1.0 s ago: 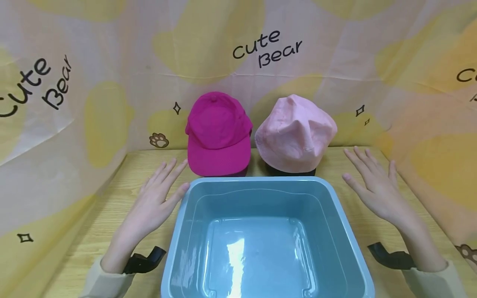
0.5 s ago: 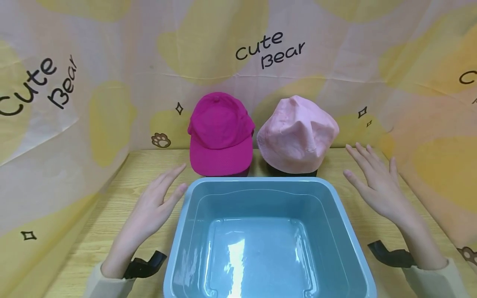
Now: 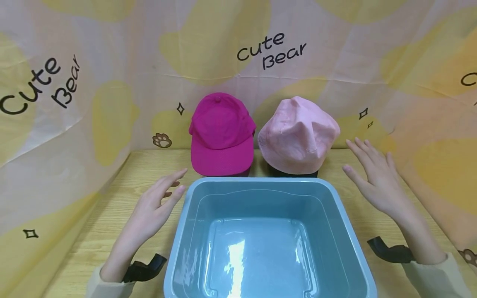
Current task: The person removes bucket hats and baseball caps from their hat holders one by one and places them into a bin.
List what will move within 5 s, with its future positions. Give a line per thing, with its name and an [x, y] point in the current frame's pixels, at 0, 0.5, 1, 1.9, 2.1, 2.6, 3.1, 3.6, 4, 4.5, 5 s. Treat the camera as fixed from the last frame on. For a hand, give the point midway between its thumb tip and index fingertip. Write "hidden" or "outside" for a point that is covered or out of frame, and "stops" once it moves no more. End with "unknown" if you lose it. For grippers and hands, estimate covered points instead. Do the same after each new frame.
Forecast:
left hand: [183, 179] [182, 179] [182, 184] [179, 192] [179, 194] [182, 196] [182, 197] stops
right hand: [343, 154] [339, 145] [334, 135] [328, 123] [325, 122] [321, 122] [315, 119] [311, 119] stops

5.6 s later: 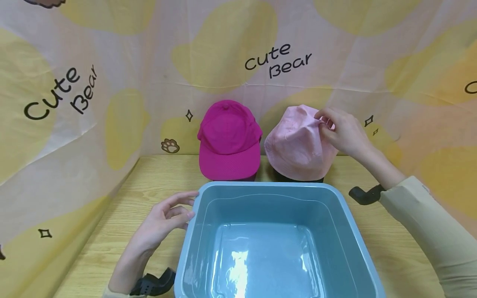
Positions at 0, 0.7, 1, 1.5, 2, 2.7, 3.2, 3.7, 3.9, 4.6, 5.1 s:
light pink bucket hat: [301, 144] [302, 143] [302, 142] [303, 141] [305, 139] [306, 137] [308, 141] [304, 150] [303, 156] [301, 174] [299, 192]
right hand: [317, 122] [320, 116] [320, 113] [322, 108] [325, 102] [332, 92] [337, 87] [334, 94] [333, 98] [325, 115] [317, 134]

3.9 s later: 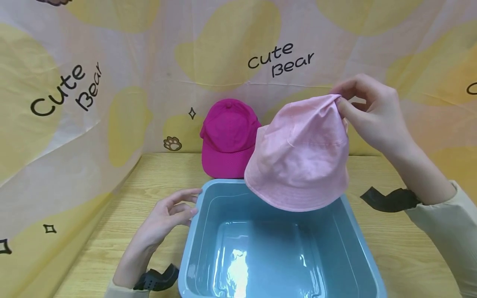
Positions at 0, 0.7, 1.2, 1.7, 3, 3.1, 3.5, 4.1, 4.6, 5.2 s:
light pink bucket hat: [300, 156] [296, 173] [294, 191] [291, 203] [275, 229] [275, 231] [274, 238] [271, 247] [266, 246] [267, 249]
right hand: [332, 97] [323, 114] [313, 133] [306, 148] [292, 195] [291, 200] [289, 214] [284, 218] [278, 213] [272, 215]

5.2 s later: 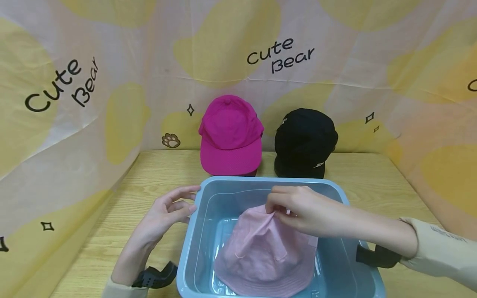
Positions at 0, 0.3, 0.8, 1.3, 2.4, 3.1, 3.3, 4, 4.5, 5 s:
right hand: [271, 215] [273, 218] [275, 227] [283, 217] [294, 186] [303, 168] [308, 161] [317, 148] [321, 143] [324, 139]

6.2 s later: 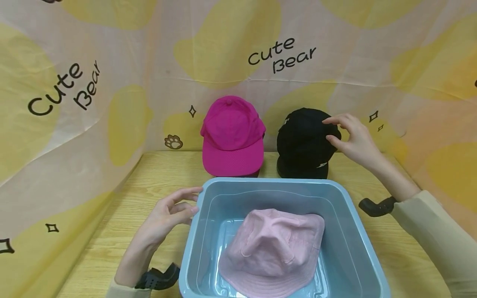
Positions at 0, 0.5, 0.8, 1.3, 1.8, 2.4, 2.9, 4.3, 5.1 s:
black baseball cap: [306, 142] [306, 142] [306, 142] [306, 142] [306, 142] [307, 145] [306, 145] [310, 138] [322, 136]
right hand: [324, 129] [323, 129] [323, 130] [323, 132] [324, 132] [325, 133] [325, 129] [327, 107] [343, 102]

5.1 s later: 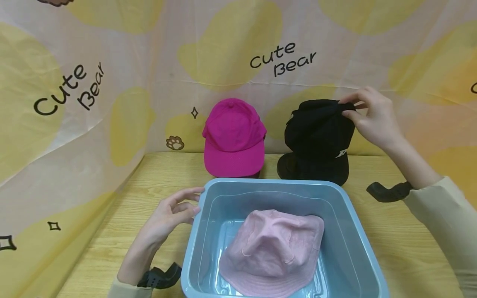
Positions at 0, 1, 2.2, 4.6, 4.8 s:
black baseball cap: [319, 141] [316, 138] [320, 133] [319, 228] [319, 233]
right hand: [341, 107] [342, 102] [356, 89] [357, 190] [355, 195]

